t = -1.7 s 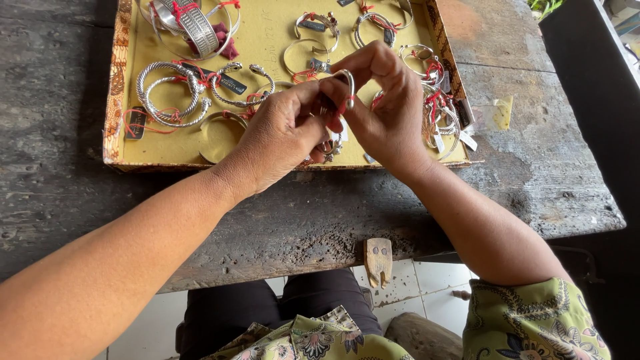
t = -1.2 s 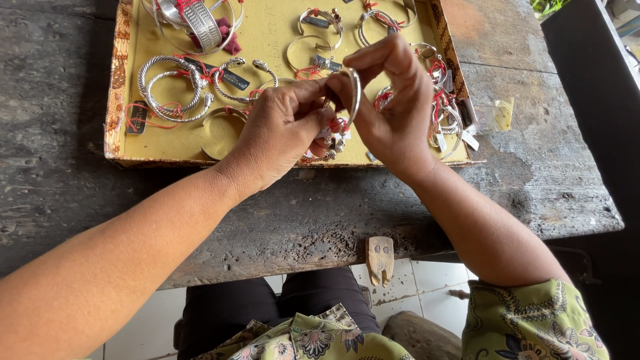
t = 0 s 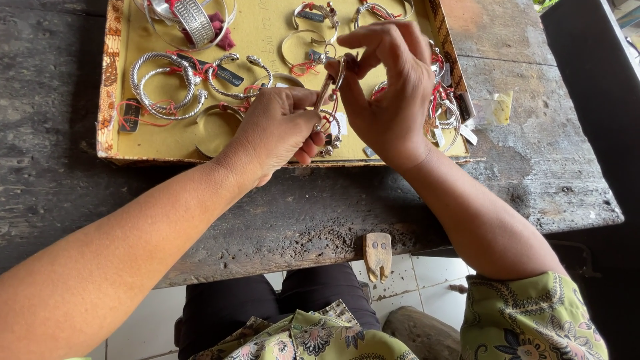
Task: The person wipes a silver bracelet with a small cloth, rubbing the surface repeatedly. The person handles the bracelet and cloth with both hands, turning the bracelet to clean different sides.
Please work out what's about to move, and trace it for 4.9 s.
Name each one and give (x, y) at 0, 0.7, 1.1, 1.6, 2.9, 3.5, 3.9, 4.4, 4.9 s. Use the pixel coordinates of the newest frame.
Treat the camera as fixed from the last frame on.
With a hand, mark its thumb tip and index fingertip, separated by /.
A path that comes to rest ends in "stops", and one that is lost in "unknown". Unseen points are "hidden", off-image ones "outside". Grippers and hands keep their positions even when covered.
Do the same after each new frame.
smooth silver bracelet with red string: (330, 90) (335, 89) (345, 77) (327, 69) (351, 85) (333, 66) (334, 88) (326, 78) (334, 57)
small maroon cloth: (348, 66) (339, 74) (348, 78) (376, 38) (368, 70) (345, 60) (349, 58) (353, 57) (356, 56)
left hand: (315, 122)/(342, 115) (315, 116)/(344, 92) (327, 88)/(334, 92) (331, 97)/(337, 101) (349, 112)/(341, 130) (337, 96)/(338, 117) (340, 104)/(330, 128) (326, 88)/(325, 115) (322, 79)/(333, 100)
right hand: (335, 56)/(344, 47) (331, 58)/(343, 57) (346, 54)/(358, 56) (379, 32)/(380, 20) (363, 40)/(359, 53) (347, 59)/(348, 54) (348, 63)/(332, 67) (348, 58)/(315, 58) (361, 45)/(336, 35)

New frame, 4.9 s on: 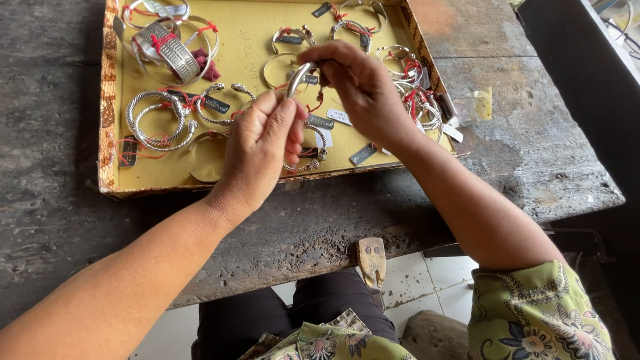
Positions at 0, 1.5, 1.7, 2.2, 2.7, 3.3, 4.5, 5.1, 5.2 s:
smooth silver bracelet with red string: (302, 80) (285, 81) (277, 75) (288, 86) (302, 92) (302, 106) (313, 105) (309, 106) (308, 107)
small maroon cloth: (324, 76) (304, 100) (321, 104) (317, 88) (317, 63) (312, 109) (302, 80) (285, 79) (289, 72)
left hand: (293, 102)/(307, 119) (302, 103)/(294, 116) (296, 98)/(289, 108) (307, 110)/(298, 120) (292, 103)/(307, 133) (301, 109)/(307, 140) (314, 121)/(311, 150) (314, 115)/(316, 147) (313, 115)/(310, 145)
right hand: (327, 66)/(302, 60) (314, 102)/(313, 100) (317, 92)/(317, 95) (327, 71)/(330, 79) (329, 75)/(326, 79) (318, 96)/(292, 85) (309, 86)/(294, 77) (304, 115)/(283, 89) (304, 91)/(288, 84)

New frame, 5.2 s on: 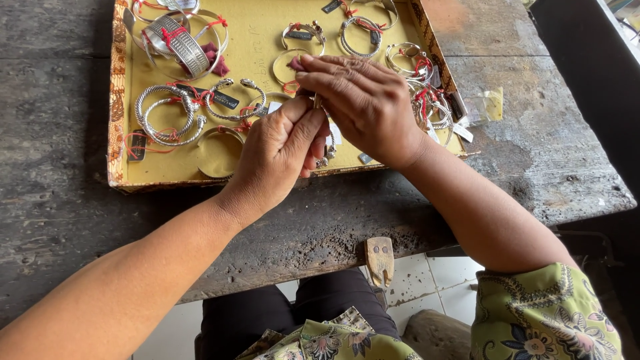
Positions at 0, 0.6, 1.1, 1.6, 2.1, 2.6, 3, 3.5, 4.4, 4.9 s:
smooth silver bracelet with red string: (317, 102) (335, 90) (318, 93) (323, 99) (325, 113) (336, 102) (309, 98) (323, 96) (319, 102) (316, 106)
small maroon cloth: (298, 66) (319, 81) (310, 85) (315, 86) (303, 100) (311, 90) (307, 66) (311, 84) (307, 74) (305, 67)
left hand: (321, 111)/(318, 142) (332, 117)/(338, 146) (317, 108)/(329, 132) (322, 117)/(324, 144) (332, 123)/(342, 148) (330, 131)/(324, 154) (306, 104)/(317, 131) (323, 116)/(330, 141) (317, 113)/(323, 137) (319, 115)/(327, 133)
right hand: (313, 86)/(297, 79) (330, 74)/(315, 61) (322, 84)/(308, 68) (324, 82)/(307, 67) (305, 117)/(298, 80) (313, 84)/(303, 73) (311, 91)/(301, 73) (323, 81)/(310, 65) (306, 104)/(292, 89) (314, 93)/(299, 83)

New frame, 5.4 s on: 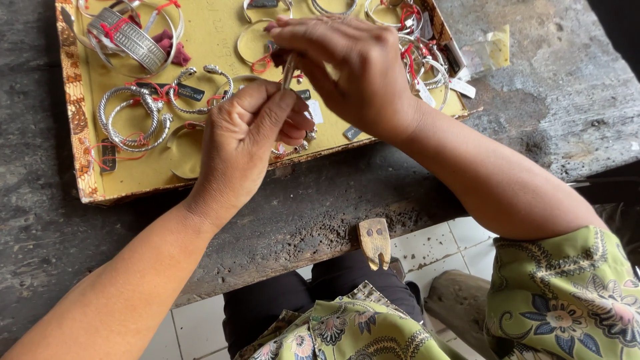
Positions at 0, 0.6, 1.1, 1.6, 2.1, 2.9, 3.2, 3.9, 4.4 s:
smooth silver bracelet with red string: (289, 74) (290, 74) (297, 71) (292, 105) (297, 110) (294, 104) (307, 92) (320, 104) (317, 138)
small maroon cloth: (280, 56) (283, 57) (326, 84) (316, 114) (327, 120) (314, 103) (341, 90) (353, 101) (353, 132)
left hand: (291, 95)/(306, 109) (291, 92)/(307, 111) (274, 87)/(292, 111) (290, 114)/(301, 135) (302, 117)/(313, 133) (295, 108)/(305, 122) (297, 105)/(305, 117) (310, 124)/(318, 136) (311, 146)/(316, 160)
right hand: (282, 50)/(272, 39) (285, 56)/(275, 41) (324, 60)/(295, 54) (302, 108)/(279, 93) (310, 117)/(309, 101) (292, 107)/(290, 89) (328, 88)/(328, 72) (345, 98)/(342, 85) (331, 140)/(327, 127)

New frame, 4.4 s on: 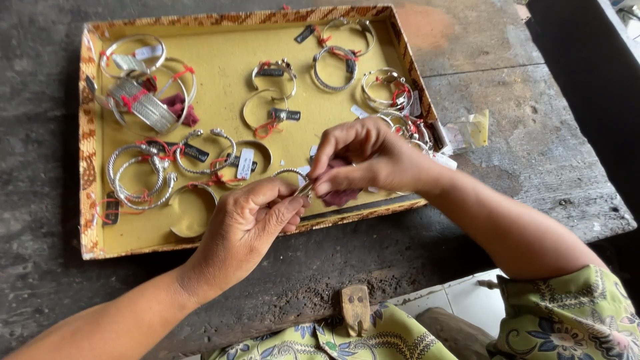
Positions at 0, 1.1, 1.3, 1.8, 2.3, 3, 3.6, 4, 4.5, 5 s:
smooth silver bracelet with red string: (305, 189) (314, 187) (317, 186) (318, 189) (316, 192) (313, 196) (311, 196) (316, 184) (309, 206) (322, 195)
small maroon cloth: (339, 188) (338, 173) (337, 167) (323, 163) (307, 189) (320, 171) (311, 173) (319, 164) (307, 188) (316, 169)
left hand: (299, 197)/(303, 208) (307, 196)/(311, 215) (313, 203)/(313, 217) (315, 214)/(304, 225) (314, 213)/(318, 218) (313, 216)/(308, 229) (314, 212)/(308, 227) (315, 218)/(316, 226) (314, 221)/(315, 229) (319, 233)/(315, 228)
right hand: (317, 194)/(314, 181) (318, 192)/(323, 182) (324, 184)/(329, 170) (320, 171)/(339, 170) (310, 212)/(321, 201) (312, 182)/(333, 185) (315, 188)/(327, 187) (317, 163)/(336, 158) (317, 209)/(320, 196) (317, 176)/(333, 162)

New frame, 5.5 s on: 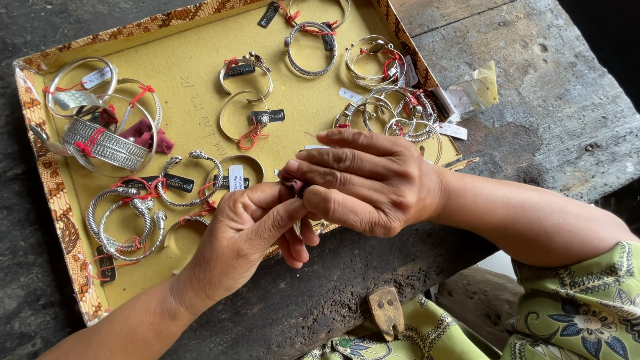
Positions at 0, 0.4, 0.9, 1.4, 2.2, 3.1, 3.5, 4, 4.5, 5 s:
smooth silver bracelet with red string: (299, 225) (314, 186) (299, 227) (316, 180) (310, 185) (297, 181) (307, 163) (313, 184) (334, 193) (311, 195)
small maroon cloth: (293, 184) (299, 163) (302, 162) (304, 161) (304, 165) (313, 158) (317, 155) (318, 161) (319, 168) hidden
left hand: (301, 205)/(312, 223) (320, 225)/(312, 224) (305, 204)/(315, 220) (322, 222)/(317, 216) (327, 214)/(340, 209) (297, 189)/(316, 211) (295, 200)/(309, 214) (314, 213)/(335, 232) (327, 241)/(339, 240) (311, 219)/(333, 240)
right hand: (309, 217)/(313, 193) (301, 161)/(294, 139) (307, 215)/(289, 177) (310, 152)/(295, 140) (313, 167)/(300, 147) (298, 176)/(289, 156) (314, 142)/(302, 130) (309, 165)/(305, 142) (318, 159)/(305, 142) (307, 181)/(301, 155)

